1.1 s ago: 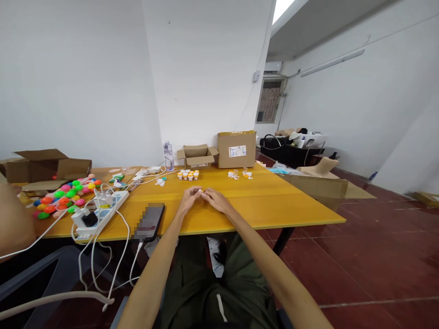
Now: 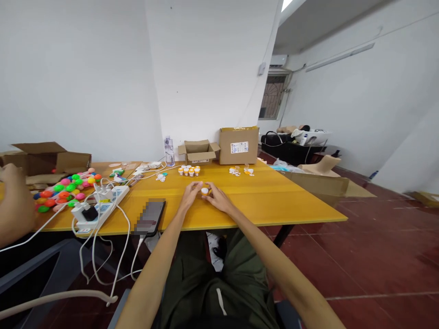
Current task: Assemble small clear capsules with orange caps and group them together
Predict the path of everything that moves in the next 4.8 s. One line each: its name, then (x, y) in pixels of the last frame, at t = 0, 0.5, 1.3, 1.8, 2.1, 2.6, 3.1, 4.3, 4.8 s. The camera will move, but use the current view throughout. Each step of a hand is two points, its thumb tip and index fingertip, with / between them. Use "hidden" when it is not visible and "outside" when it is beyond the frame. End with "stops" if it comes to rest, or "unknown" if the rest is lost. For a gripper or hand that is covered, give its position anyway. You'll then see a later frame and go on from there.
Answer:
assembled capsule with orange and white cap: (204, 191) (206, 182) (208, 171) (202, 171) stops
clear capsule cup: (237, 168) (237, 168) (237, 168) (237, 168) (237, 168) hidden hidden (211, 182) (211, 182)
bunch of small white pieces: (237, 175) (237, 175) (237, 175) (237, 175) (237, 175) hidden hidden (214, 189) (207, 190)
left hand: (202, 184)/(201, 186) (188, 182)/(191, 185) (204, 197)/(206, 197) (204, 196)/(205, 194) (206, 194)/(205, 191) (209, 191)/(206, 186) (211, 191)/(209, 185) (212, 190)/(214, 181) (206, 195)/(210, 185)

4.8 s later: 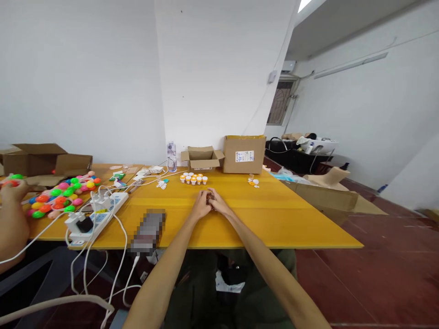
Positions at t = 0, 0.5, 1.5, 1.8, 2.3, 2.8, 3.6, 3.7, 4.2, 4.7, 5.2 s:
left hand: (209, 206)/(213, 196) (205, 207)/(210, 197) (204, 205)/(209, 203) stops
right hand: (206, 202)/(202, 189) (209, 191)/(209, 192) (211, 204)/(208, 206) (214, 202)/(210, 203) (216, 208)/(211, 208) (217, 206)/(211, 204) (222, 201)/(215, 193) (222, 200)/(215, 193) (212, 207)/(209, 203) (210, 208)/(205, 206) (211, 208)/(206, 206)

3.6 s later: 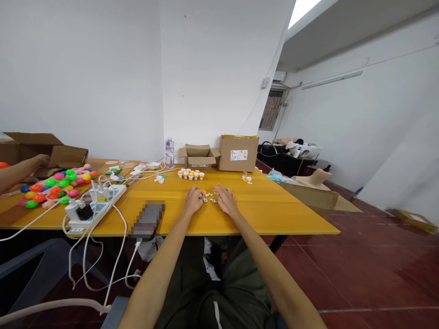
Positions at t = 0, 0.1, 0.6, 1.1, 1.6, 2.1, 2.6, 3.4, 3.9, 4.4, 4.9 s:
left hand: (200, 198)/(204, 198) (200, 198)/(204, 198) (199, 198)/(203, 196) (198, 198)/(203, 194) (200, 198)/(204, 196) (199, 198)/(202, 194) (194, 197)/(199, 194) (199, 197)/(202, 198) (196, 196)/(200, 196) (198, 195)/(200, 196) (194, 192)/(198, 191)
right hand: (217, 195)/(211, 188) (218, 195)/(211, 188) (208, 200)/(205, 197) (206, 202)/(202, 199) (207, 201)/(203, 200) (208, 198)/(204, 195) (203, 195)/(201, 196) (205, 203)/(204, 203) (205, 199)/(202, 200) (204, 195)/(203, 196) (202, 194)/(201, 195)

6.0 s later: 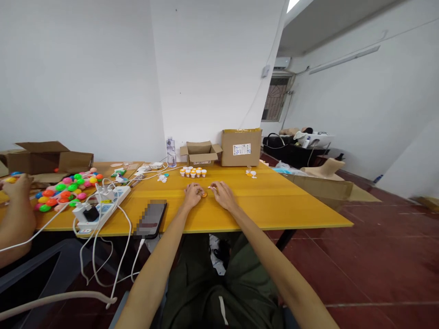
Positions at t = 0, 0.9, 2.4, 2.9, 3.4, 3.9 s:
left hand: (202, 193)/(204, 194) (204, 195)/(206, 197) (206, 198)/(210, 202) (207, 200)/(212, 204) (204, 198)/(209, 200) (208, 202)/(209, 198)
right hand: (211, 189)/(208, 189) (217, 190)/(213, 191) (218, 193)/(214, 195) stops

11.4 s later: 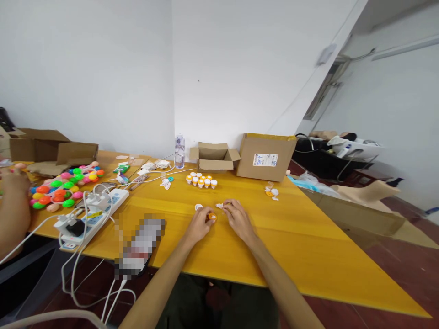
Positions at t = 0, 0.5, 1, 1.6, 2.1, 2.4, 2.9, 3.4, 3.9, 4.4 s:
right hand: (224, 209)/(218, 211) (227, 209)/(219, 210) (227, 210)/(219, 209) (226, 210)/(223, 214) (216, 217)/(214, 221) stops

